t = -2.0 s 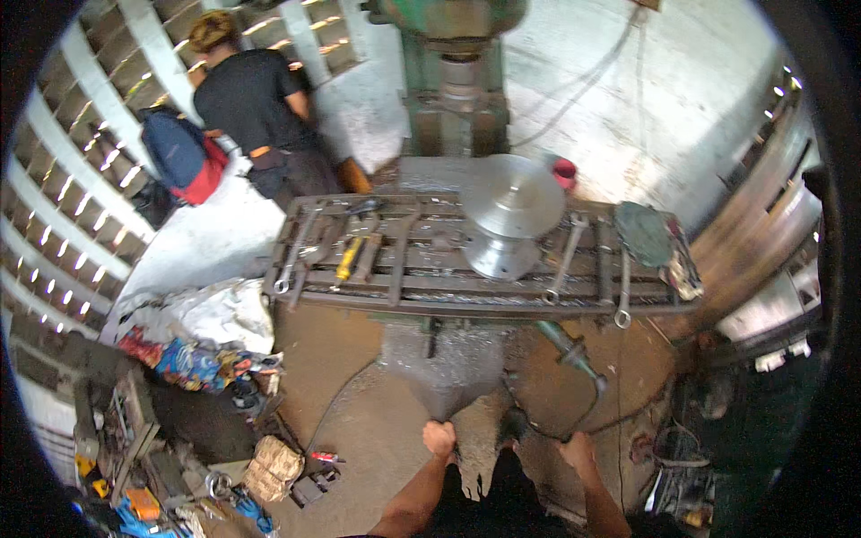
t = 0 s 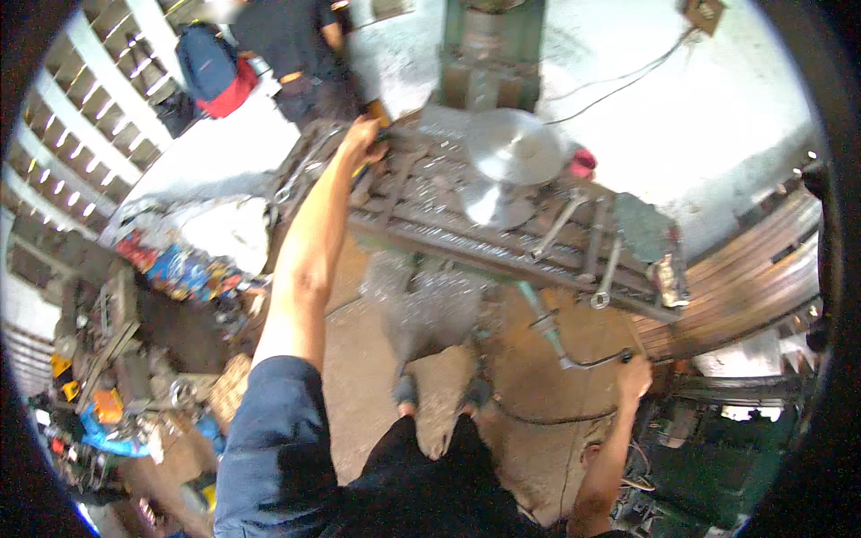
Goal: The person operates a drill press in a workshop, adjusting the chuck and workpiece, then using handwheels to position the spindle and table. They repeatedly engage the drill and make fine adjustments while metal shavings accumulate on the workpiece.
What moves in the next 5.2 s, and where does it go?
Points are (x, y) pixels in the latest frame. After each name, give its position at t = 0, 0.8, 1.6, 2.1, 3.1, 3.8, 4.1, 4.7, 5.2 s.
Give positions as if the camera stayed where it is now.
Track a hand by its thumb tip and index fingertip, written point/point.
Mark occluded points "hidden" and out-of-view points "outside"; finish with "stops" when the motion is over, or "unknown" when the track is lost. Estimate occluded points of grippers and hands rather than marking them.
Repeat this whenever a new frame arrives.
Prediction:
black detachable crank handle: (375, 145) (196, 172) (379, 391) (373, 400) (379, 399) (379, 402) (381, 401) (395, 399) (383, 399)
left hand: (384, 132)/(379, 131) (218, 201)/(202, 164) (384, 399)/(376, 399) (361, 401)/(357, 402) (370, 401)/(363, 402) (371, 409)/(367, 411) (372, 407)/(366, 409) (410, 416)/(398, 409) (378, 408)/(373, 399)

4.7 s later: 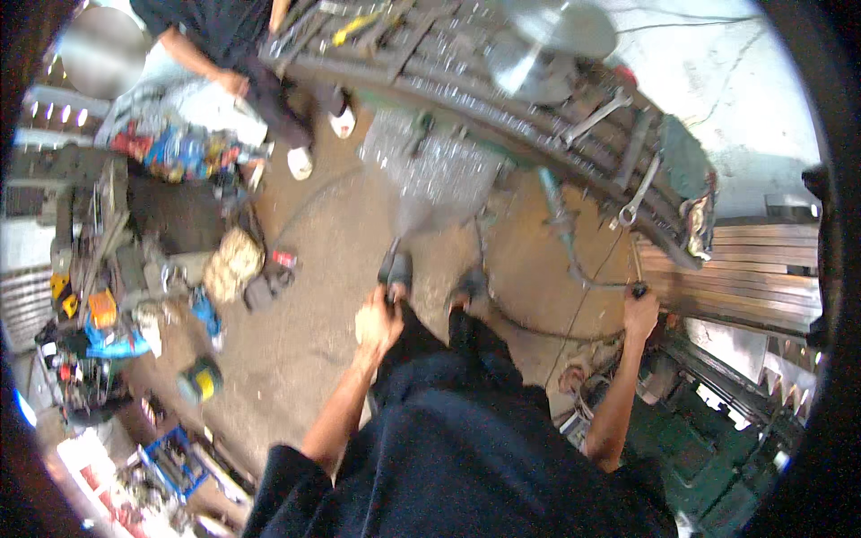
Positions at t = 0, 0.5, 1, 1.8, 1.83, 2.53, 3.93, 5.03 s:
left hand: (397, 302)/(385, 292) (364, 289)/(360, 278) (356, 290)/(357, 283) (395, 277)/(391, 279) (401, 280)/(397, 281) (382, 304)/(379, 306) (381, 319)/(380, 319) (357, 302)/(354, 303)

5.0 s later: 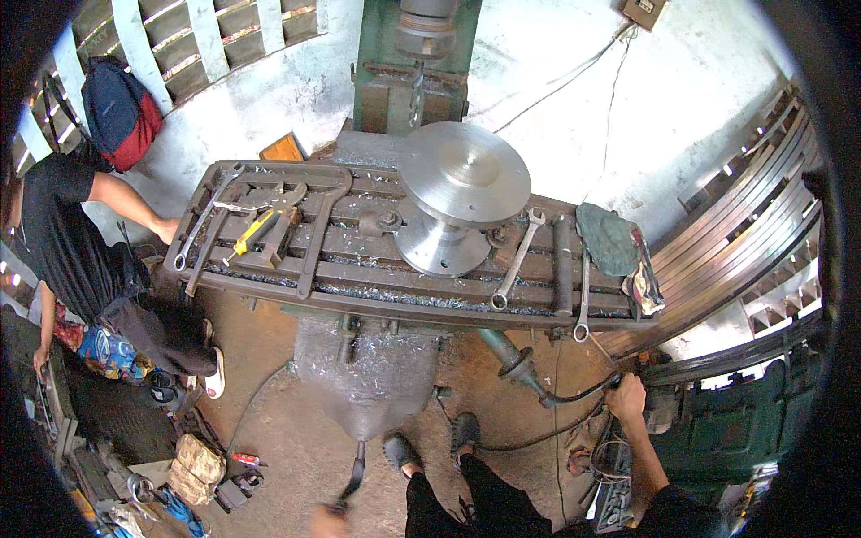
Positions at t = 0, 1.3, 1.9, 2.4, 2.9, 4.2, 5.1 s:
black detachable crank handle: (354, 483) (329, 473) (373, 468) (379, 484) (334, 474) (333, 483) (351, 489)
bent metal crank on green shaft: (581, 395) (554, 391) (543, 429) (543, 399) (572, 386) (542, 397) (539, 428)
left hand: (344, 500)/(341, 501) (308, 472)/(301, 475) (394, 470)/(389, 471) (417, 502)/(411, 508) (309, 476)/(303, 480) (306, 491)/(299, 495) (336, 505)/(330, 511)
right hand: (606, 393)/(624, 386) (549, 403)/(560, 398) (512, 462)/(527, 453) (533, 417)/(540, 409) (586, 381)/(594, 377) (529, 407)/(536, 406) (513, 464)/(521, 453)

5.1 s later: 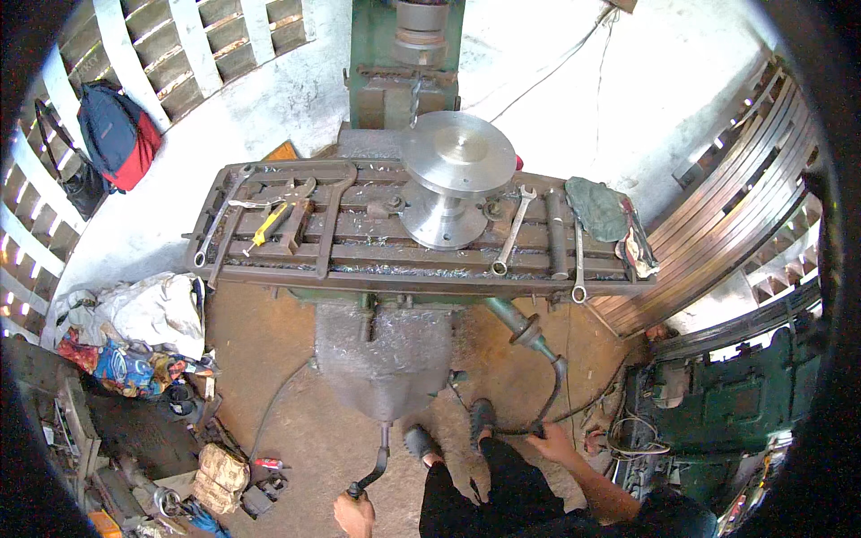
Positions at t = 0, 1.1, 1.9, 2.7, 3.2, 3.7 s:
black detachable crank handle: (374, 473) (356, 467) (377, 471) (369, 458) (353, 466) (349, 465)
bent metal crank on green shaft: (552, 398) (583, 349) (552, 364) (559, 373) stops
left hand: (360, 490)/(355, 497) (328, 475)/(323, 481) (376, 492)/(368, 498) (352, 456)/(351, 463) (327, 470)/(317, 469) (332, 473)/(323, 467)
right hand: (530, 438)/(537, 427) (602, 339)/(609, 330) (546, 373)/(550, 368) (649, 308)/(636, 295) (640, 0)/outside unknown

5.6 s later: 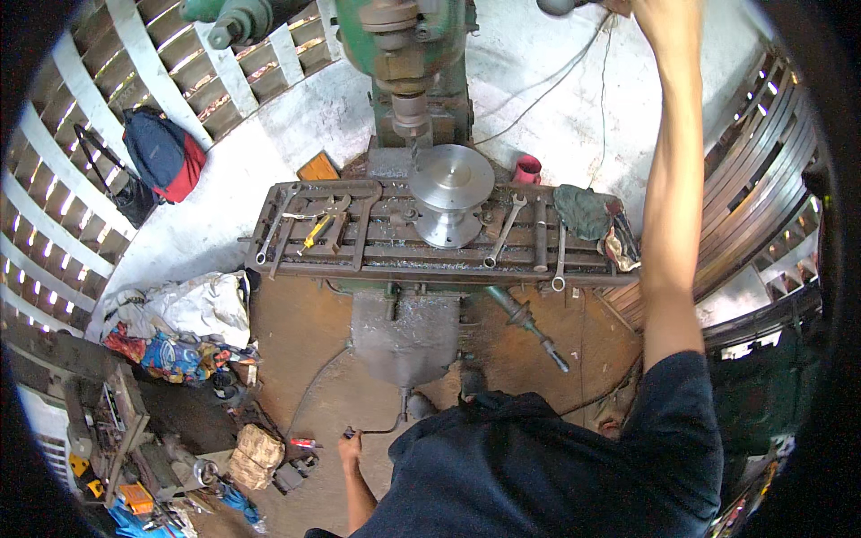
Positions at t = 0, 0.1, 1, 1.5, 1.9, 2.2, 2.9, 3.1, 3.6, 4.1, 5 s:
bent metal crank on green shaft: (556, 356) (556, 356) (556, 356) (556, 356) (556, 356) (562, 359) (564, 356) (581, 340) (549, 376) (560, 371) (566, 366)
ball-ended spindle feed handle: (599, 4) (602, 5) outside outside hidden hidden hidden hidden hidden hidden hidden

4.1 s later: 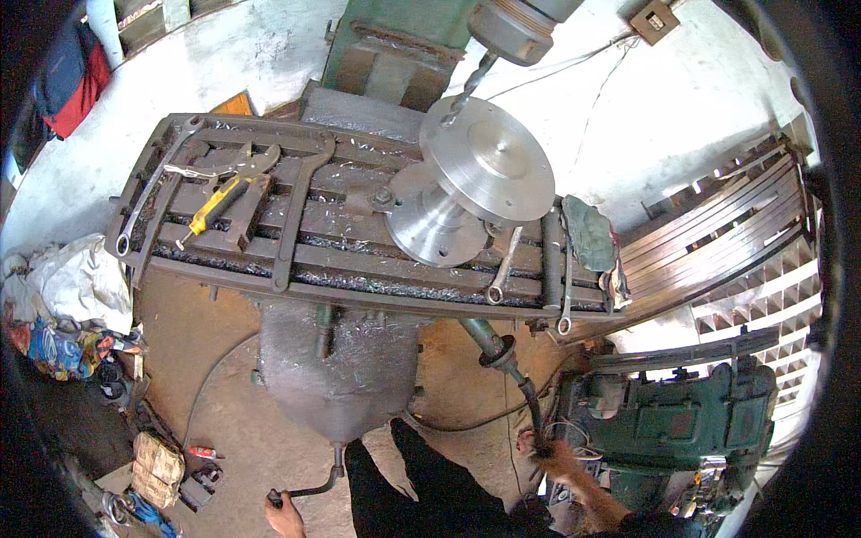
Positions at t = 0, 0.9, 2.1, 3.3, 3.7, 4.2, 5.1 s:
black detachable crank handle: (309, 491) (307, 490) (329, 495) (347, 497) (349, 504) (347, 505) (336, 492)
bent metal crank on green shaft: (535, 417) (509, 388) (505, 395) (509, 402) stops
steel chuck with drill bit: (518, 23) (518, 23) (518, 23) (469, 2) outside outside (436, 15)
left hand: (285, 492)/(276, 493) (280, 492)/(268, 489) (324, 513)/(316, 521) (389, 510)/(380, 525) (387, 514)/(380, 530) (384, 517)/(377, 531) (366, 477)/(350, 486)
right hand: (529, 460)/(534, 449) (511, 380)/(499, 382) (483, 426)/(493, 415) outside/(452, 1) outside (474, 5)/(449, 16) (649, 199)/(634, 142)

